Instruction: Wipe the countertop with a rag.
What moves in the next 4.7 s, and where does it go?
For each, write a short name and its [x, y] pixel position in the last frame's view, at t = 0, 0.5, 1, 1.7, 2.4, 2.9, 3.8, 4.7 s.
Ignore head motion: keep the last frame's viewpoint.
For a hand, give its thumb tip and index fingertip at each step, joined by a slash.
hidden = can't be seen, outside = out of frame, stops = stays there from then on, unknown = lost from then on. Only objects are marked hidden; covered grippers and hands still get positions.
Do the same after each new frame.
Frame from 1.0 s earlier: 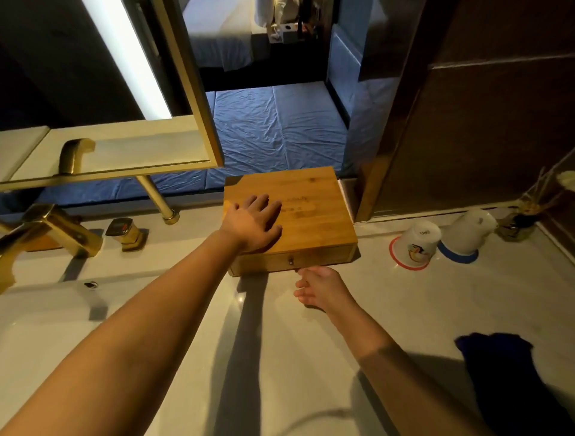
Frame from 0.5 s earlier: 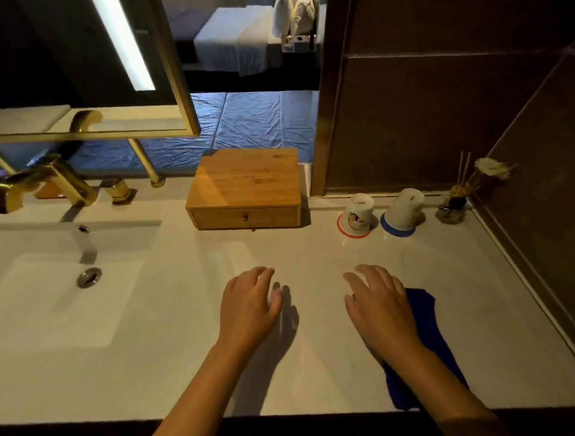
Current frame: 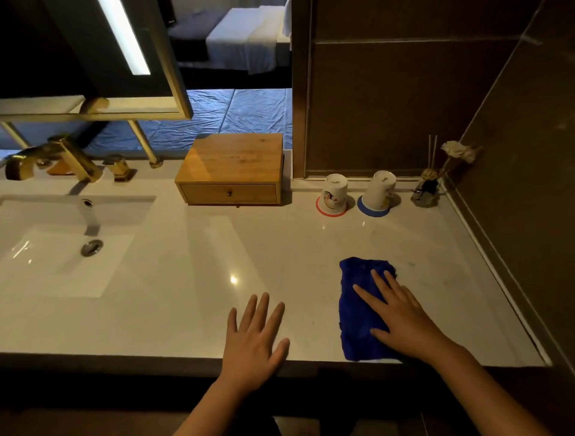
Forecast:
blue rag: [367, 308] [359, 305] [306, 292] [241, 312] [196, 310] [119, 288] [168, 255] [165, 242]
left hand: [283, 335]/[274, 309] [290, 333]/[282, 298] [123, 294]/[127, 269] [62, 293]/[69, 275] [60, 293]/[69, 276] [59, 292]/[65, 274] [58, 276]/[66, 265] [54, 277]/[65, 265]
right hand: [366, 326]/[356, 278] [357, 311]/[346, 294] [285, 289]/[276, 272] [162, 320]/[207, 284] [149, 290]/[178, 270] [90, 254]/[106, 237] [135, 235]/[152, 216] [128, 230]/[140, 204]

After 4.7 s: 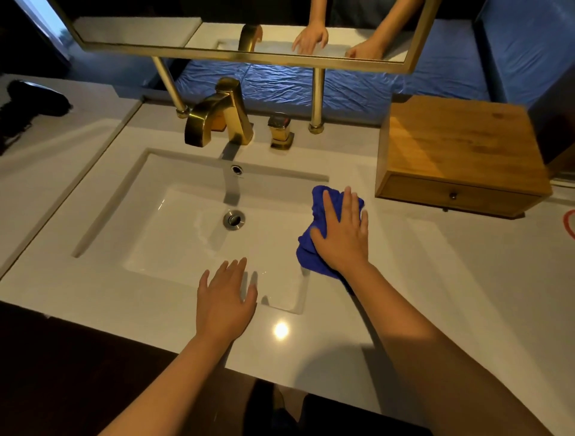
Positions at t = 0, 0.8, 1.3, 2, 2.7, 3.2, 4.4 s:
blue rag: [323, 232] [302, 315] [256, 399] [517, 411] outside outside outside
left hand: [252, 281]/[242, 256] [250, 281]/[242, 259] [247, 285]/[241, 255] [384, 356]/[361, 293] [477, 385]/[424, 319] [479, 385]/[423, 319] [460, 377]/[426, 320]
right hand: [315, 226]/[329, 193] [302, 349]/[304, 305] [270, 421]/[256, 392] outside/[521, 402] outside outside outside

